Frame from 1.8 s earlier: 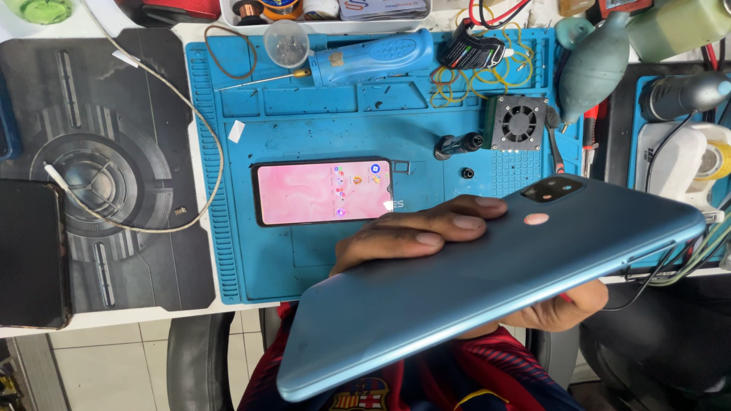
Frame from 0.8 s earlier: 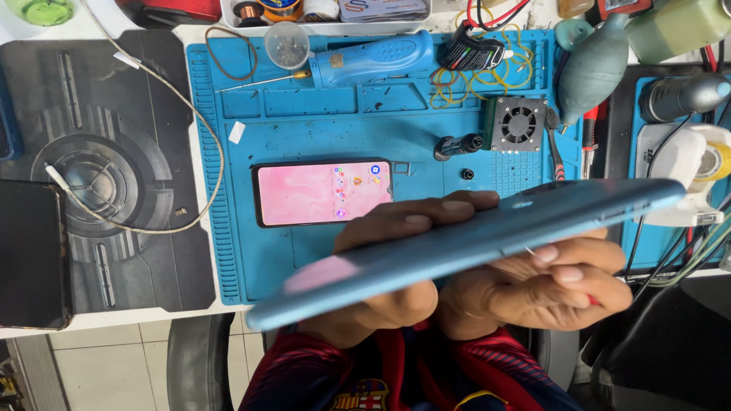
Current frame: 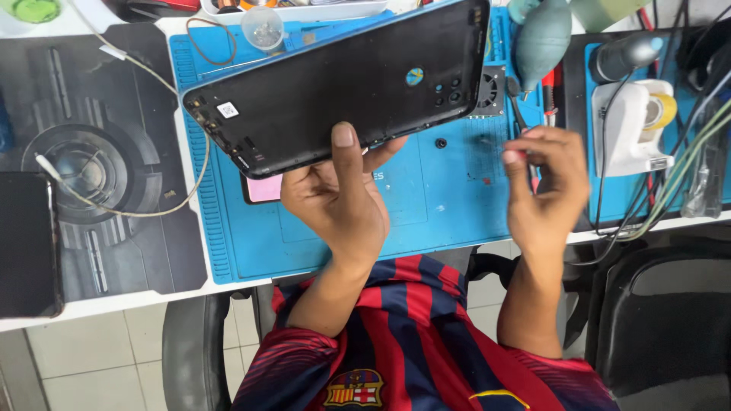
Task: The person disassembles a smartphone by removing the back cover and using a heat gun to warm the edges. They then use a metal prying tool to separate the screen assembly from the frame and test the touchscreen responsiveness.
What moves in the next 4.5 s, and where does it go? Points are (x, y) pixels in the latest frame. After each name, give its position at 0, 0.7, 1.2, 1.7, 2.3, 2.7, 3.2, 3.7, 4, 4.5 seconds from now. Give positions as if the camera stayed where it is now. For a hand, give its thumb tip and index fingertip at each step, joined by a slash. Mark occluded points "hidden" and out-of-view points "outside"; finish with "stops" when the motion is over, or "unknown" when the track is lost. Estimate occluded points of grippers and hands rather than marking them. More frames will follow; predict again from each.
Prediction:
blue phone back cover: (340, 91) (324, 139) (344, 131) (407, 143) (434, 156) (446, 159) (454, 172) (458, 186) (460, 186) (453, 181)
gray cylindrical UV lamp: (626, 56) (626, 56) (624, 47) (621, 129) (541, 147) (534, 146) (532, 147) (533, 144) (537, 140) (528, 141)
small red-handled needle tool: (546, 154) (494, 166) (494, 166) (494, 166) hidden hidden hidden hidden hidden hidden
left hand: (353, 137)/(360, 124) (323, 172)/(325, 147) (346, 165)/(348, 140) (399, 173)/(391, 157) (412, 187)/(391, 168) (427, 183)/(420, 156) (433, 208)/(414, 169) (446, 206)/(409, 180) (447, 208)/(414, 182) (442, 203)/(414, 179)
right hand: (512, 149)/(515, 145) (540, 129)/(552, 123) (614, 45)/(672, 27) (618, 165)/(690, 142) (572, 196)/(630, 138) (555, 190)/(615, 132) (536, 195)/(605, 135) (523, 190)/(594, 136) (532, 182)/(601, 140) (517, 187)/(591, 146)

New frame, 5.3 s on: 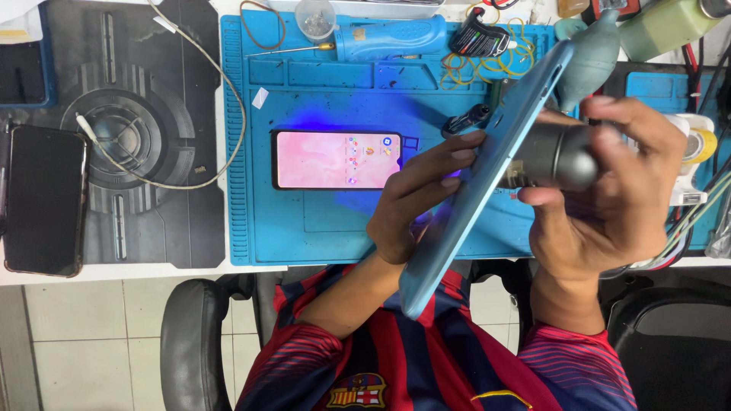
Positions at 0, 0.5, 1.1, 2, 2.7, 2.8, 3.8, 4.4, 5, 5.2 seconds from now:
blue phone back cover: (487, 180) (482, 180) (478, 179) (476, 174) (477, 175) (477, 174) (474, 176) (392, 186) (265, 227) (235, 252)
gray cylindrical UV lamp: (551, 158) (563, 157) (548, 163) (546, 162) (559, 162) (558, 162) (551, 161) (459, 183) (338, 216) (316, 222)
left hand: (469, 211)/(454, 181) (480, 207)/(449, 183) (483, 199)/(447, 181) (481, 194)/(447, 178) (483, 197)/(450, 177) (482, 198)/(450, 178) (481, 197)/(447, 176) (404, 211)/(360, 193) (280, 239)/(243, 263) (260, 257)/(230, 282)
right hand: (514, 189)/(605, 133) (529, 195)/(642, 164) (524, 199)/(631, 166) (524, 196)/(632, 169) (538, 202)/(650, 164) (539, 203)/(648, 165) (531, 200)/(633, 166) (440, 227)/(542, 187) (333, 262)/(413, 197) (314, 263)/(383, 198)

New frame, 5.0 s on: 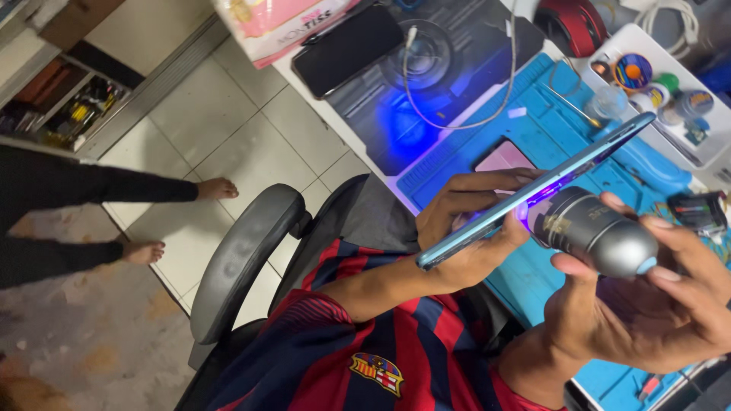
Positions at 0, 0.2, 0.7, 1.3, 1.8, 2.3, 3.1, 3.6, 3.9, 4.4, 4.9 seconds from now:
blue phone back cover: (537, 191) (495, 186) (474, 183) (471, 177) (482, 178) (487, 173) (484, 186) (477, 182) (478, 185) (615, 204) (709, 286)
gray cylindrical UV lamp: (594, 232) (565, 220) (550, 206) (547, 199) (558, 204) (560, 204) (562, 197) (553, 190) (556, 192) (689, 268) outside
left hand: (528, 207)/(495, 198) (500, 205)/(470, 200) (471, 192)/(447, 190) (471, 196)/(447, 189) (481, 189)/(457, 183) (481, 189)/(462, 186) (482, 203)/(463, 199) (493, 193)/(476, 178) (486, 198)/(469, 178) (586, 219)/(573, 201) (710, 312)/(704, 290)
right hand: (555, 257)/(681, 273) (529, 244)/(647, 253) (526, 228)/(618, 223) (526, 218)/(616, 211) (538, 225)/(625, 215) (539, 220)/(628, 212) (554, 220)/(564, 193) (544, 213)/(544, 211) (550, 215)/(546, 206) (656, 264)/outside outside

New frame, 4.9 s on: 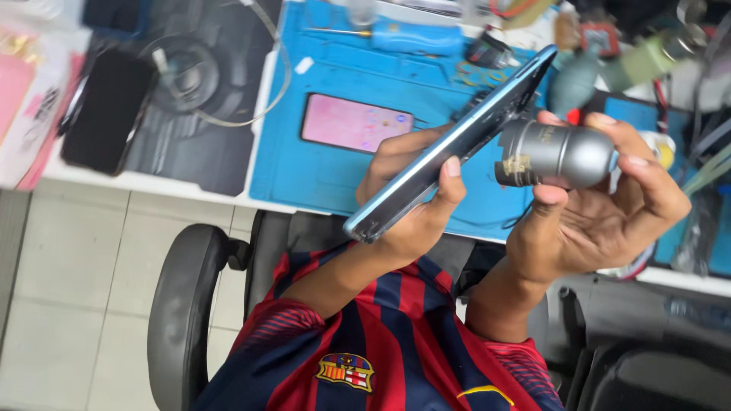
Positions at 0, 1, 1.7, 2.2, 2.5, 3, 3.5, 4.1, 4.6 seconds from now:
blue phone back cover: (452, 146) (552, 213) (517, 183) (478, 119) (465, 117) (430, 112) (433, 109) (416, 100) (325, 83)
gray cylindrical UV lamp: (556, 155) (638, 197) (613, 200) (658, 124) (664, 131) (662, 122) (656, 122) (660, 119) (590, 130)
left hand: (466, 165)/(453, 152) (519, 226)/(517, 196) (516, 195)/(505, 175) (481, 145)/(481, 121) (462, 146)/(462, 132) (435, 140)/(432, 114) (435, 135)/(432, 129) (426, 123)/(426, 117) (328, 107)/(323, 95)
right hand: (542, 186)/(637, 157) (611, 226)/(704, 211) (601, 229)/(676, 222) (659, 125)/(690, 98) (656, 116)/(700, 92) (642, 117)/(692, 106) (646, 135)/(695, 114) (655, 119)/(700, 95) (506, 165)/(530, 131)

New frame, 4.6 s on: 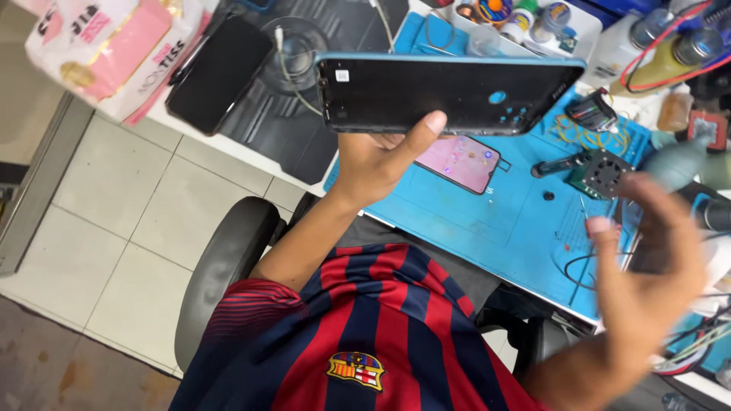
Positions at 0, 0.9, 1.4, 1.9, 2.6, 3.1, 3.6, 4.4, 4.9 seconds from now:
blue phone back cover: (445, 95) (394, 156) (438, 177) (470, 200) (462, 187) (460, 190) (464, 216) (490, 268) (473, 246)
left hand: (440, 120)/(439, 106) (378, 170)/(362, 151) (406, 173)/(408, 157) (450, 174)/(438, 157) (432, 172)/(441, 156) (442, 198)/(448, 200) (375, 219)/(405, 196) (450, 230)/(440, 220) (443, 215)/(438, 192)
right hand: (597, 221)/(639, 194) (406, 139)/(422, 112) (463, 169)/(479, 125) (510, 157)/(508, 138) (488, 174)/(503, 162) (463, 201)/(500, 190) (474, 219)/(507, 196) (486, 179)/(510, 174) (495, 204)/(513, 195)

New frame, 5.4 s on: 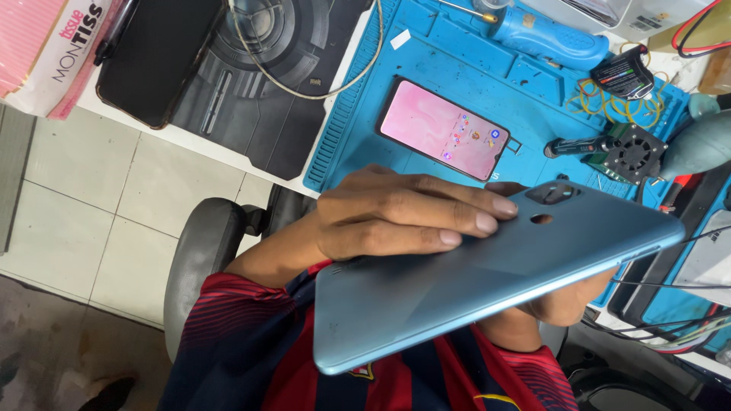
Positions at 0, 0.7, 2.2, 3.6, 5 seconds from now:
blue phone back cover: (485, 277) (491, 285) (492, 275) (436, 176) (475, 130)
left hand: (458, 250)/(457, 232) (456, 252)/(453, 244) (459, 237)/(474, 228) (407, 200)/(397, 181) (457, 148)/(454, 115)
right hand: (513, 201)/(537, 200) (519, 200)/(557, 197) (544, 242)/(622, 216) (433, 183)/(449, 188) (489, 156)/(517, 154)

